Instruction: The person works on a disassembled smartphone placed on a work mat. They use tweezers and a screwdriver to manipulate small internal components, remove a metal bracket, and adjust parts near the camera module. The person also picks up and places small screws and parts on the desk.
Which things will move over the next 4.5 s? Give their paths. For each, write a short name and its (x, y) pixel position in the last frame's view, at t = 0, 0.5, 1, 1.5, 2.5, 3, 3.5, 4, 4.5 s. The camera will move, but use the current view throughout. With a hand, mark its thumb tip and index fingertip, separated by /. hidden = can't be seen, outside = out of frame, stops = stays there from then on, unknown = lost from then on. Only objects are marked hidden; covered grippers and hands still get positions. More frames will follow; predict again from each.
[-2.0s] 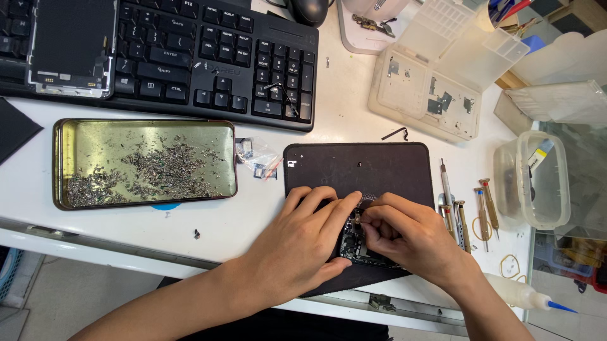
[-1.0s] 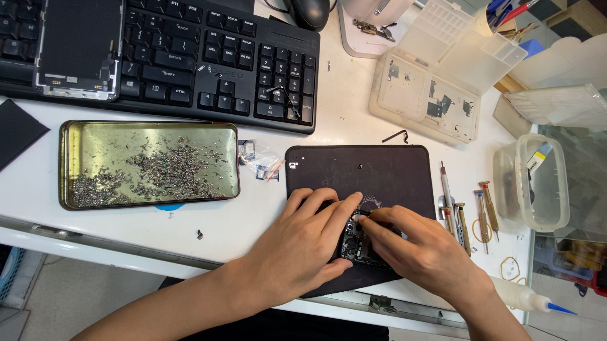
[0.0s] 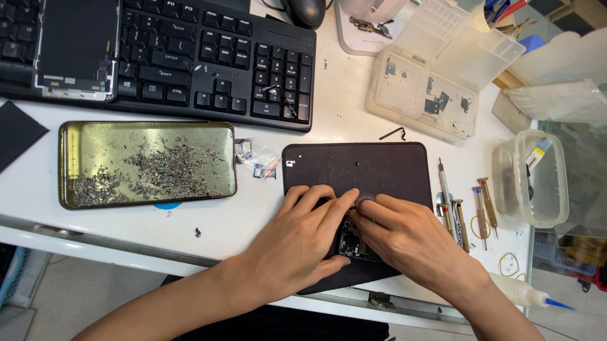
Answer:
opened blue smartphone chassis: (360, 242) (363, 244) (361, 244) (362, 244) (371, 240) (377, 238) stops
small white cotton wad: hidden hidden hidden hidden (367, 225) (388, 293) (407, 328) (413, 338) (427, 298)
left hand: (345, 265)/(351, 195) (344, 266)/(350, 193) (345, 268)/(348, 195) (343, 267)/(346, 190) (341, 269)/(352, 187) (392, 311)/(396, 289) (399, 339)/(419, 339) outside (272, 295)/(288, 264)
right hand: (363, 237)/(357, 219) (368, 236)/(359, 218) (358, 235)/(357, 217) (355, 234)/(353, 215) (375, 228)/(376, 222) (393, 285)/(388, 285) (405, 315)/(400, 317) (411, 323)/(402, 324) (430, 304)/(431, 301)

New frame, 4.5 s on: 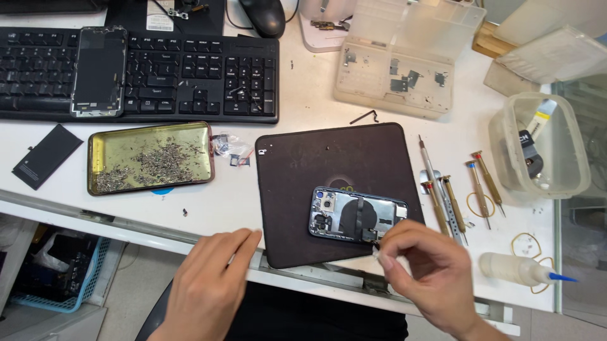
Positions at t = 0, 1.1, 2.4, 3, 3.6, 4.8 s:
opened blue smartphone chassis: (358, 217) (335, 222) (339, 221) (339, 222) (339, 224) (347, 224)
left hand: (241, 259)/(252, 231) (309, 239)/(296, 155) (309, 238)/(290, 153) (310, 237)/(287, 151) (310, 240)/(289, 152) (310, 240)/(282, 147)
right hand: (381, 260)/(381, 257) (317, 204)/(316, 189) (325, 208)/(315, 193) (323, 209)/(315, 192) (316, 209)/(317, 196) (321, 200)/(320, 192)

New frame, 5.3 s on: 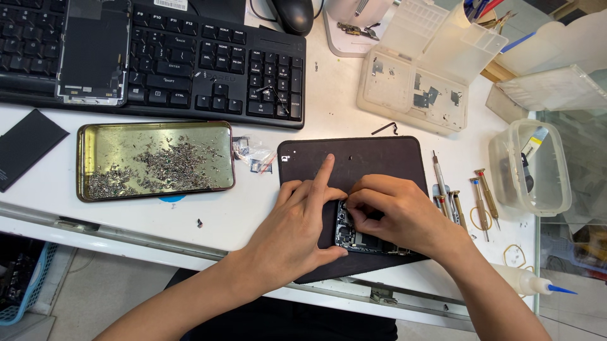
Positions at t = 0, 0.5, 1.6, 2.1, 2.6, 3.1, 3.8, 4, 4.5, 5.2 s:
opened blue smartphone chassis: (369, 237) (354, 236) (361, 235) (368, 235) (358, 234) (354, 234) (358, 237) (360, 236) (361, 236) (371, 228)
right hand: (354, 216)/(352, 206) (358, 229)/(347, 210) (353, 218)/(353, 207) (356, 216)/(352, 203) (354, 227)/(350, 209) (356, 225)/(347, 209) (349, 222)/(352, 209) (352, 221)/(353, 208) (352, 219)/(351, 208) (375, 220)/(375, 212)

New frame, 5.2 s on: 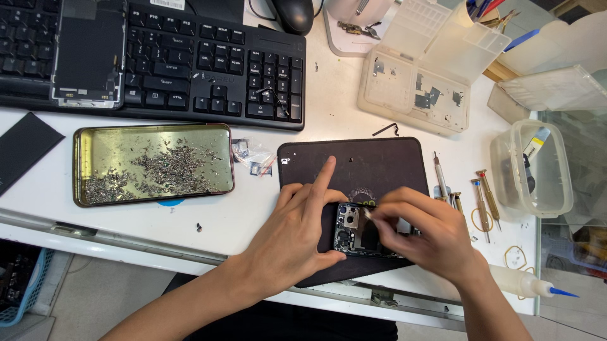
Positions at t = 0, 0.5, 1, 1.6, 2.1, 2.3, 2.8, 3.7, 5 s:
opened blue smartphone chassis: (374, 232) (391, 240) (391, 239) (394, 237) (393, 232) (393, 234) (397, 240) (398, 237) (390, 230)
curved metal tweezers: (451, 201) (451, 201) (451, 201) (451, 201) (451, 201) (451, 201) (451, 201) (463, 210) (369, 230)
small white cotton wad: (368, 214) (417, 279) (411, 271) (440, 258) hidden hidden hidden hidden hidden
brass screwdriver with dark cap: (458, 204) (458, 204) (458, 204) (458, 204) (458, 204) (458, 204) (458, 204) (469, 219) (476, 218)
left hand: (343, 261)/(328, 161) (345, 273)/(346, 187) (351, 274)/(346, 182) (350, 272)/(351, 183) (349, 267)/(347, 178) (349, 266)/(343, 177) (351, 269)/(357, 191) (351, 269)/(352, 185) (350, 267)/(348, 185)
right hand: (378, 223)/(378, 215) (422, 282)/(425, 273) (418, 274)/(420, 267) (439, 256)/(451, 253) (420, 263)/(429, 253) (447, 271)/(455, 261) (481, 260)/(495, 242) (465, 218)/(472, 213) (392, 255)/(381, 226)

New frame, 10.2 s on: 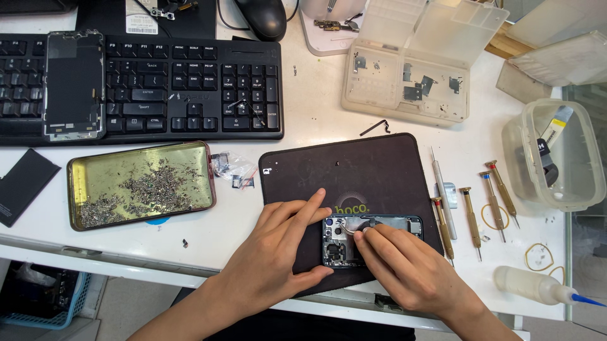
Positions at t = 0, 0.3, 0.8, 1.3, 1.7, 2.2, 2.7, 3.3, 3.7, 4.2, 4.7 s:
curved metal tweezers: (354, 233) (353, 230) (364, 229) (365, 228) (361, 228) (420, 285) (371, 320) (422, 299) (431, 257) (439, 220) (433, 213)
left hand: (329, 277)/(320, 192) (328, 276)/(319, 190) (329, 277)/(321, 192) (328, 277)/(320, 192) (327, 279)/(319, 195) (335, 292)/(336, 212) outside (234, 288)/(225, 277) (245, 204)/(242, 181) (317, 177)/(319, 155) (321, 176)/(320, 156)
right hand: (371, 256)/(357, 233) (369, 254)/(357, 233) (370, 240)/(366, 220) (367, 239)/(361, 222) (365, 238)/(359, 225) (426, 299)/(421, 287) (377, 326)/(378, 317) (407, 289)/(410, 279) (418, 255)/(422, 242) (431, 215)/(439, 203) (429, 213)/(436, 198)

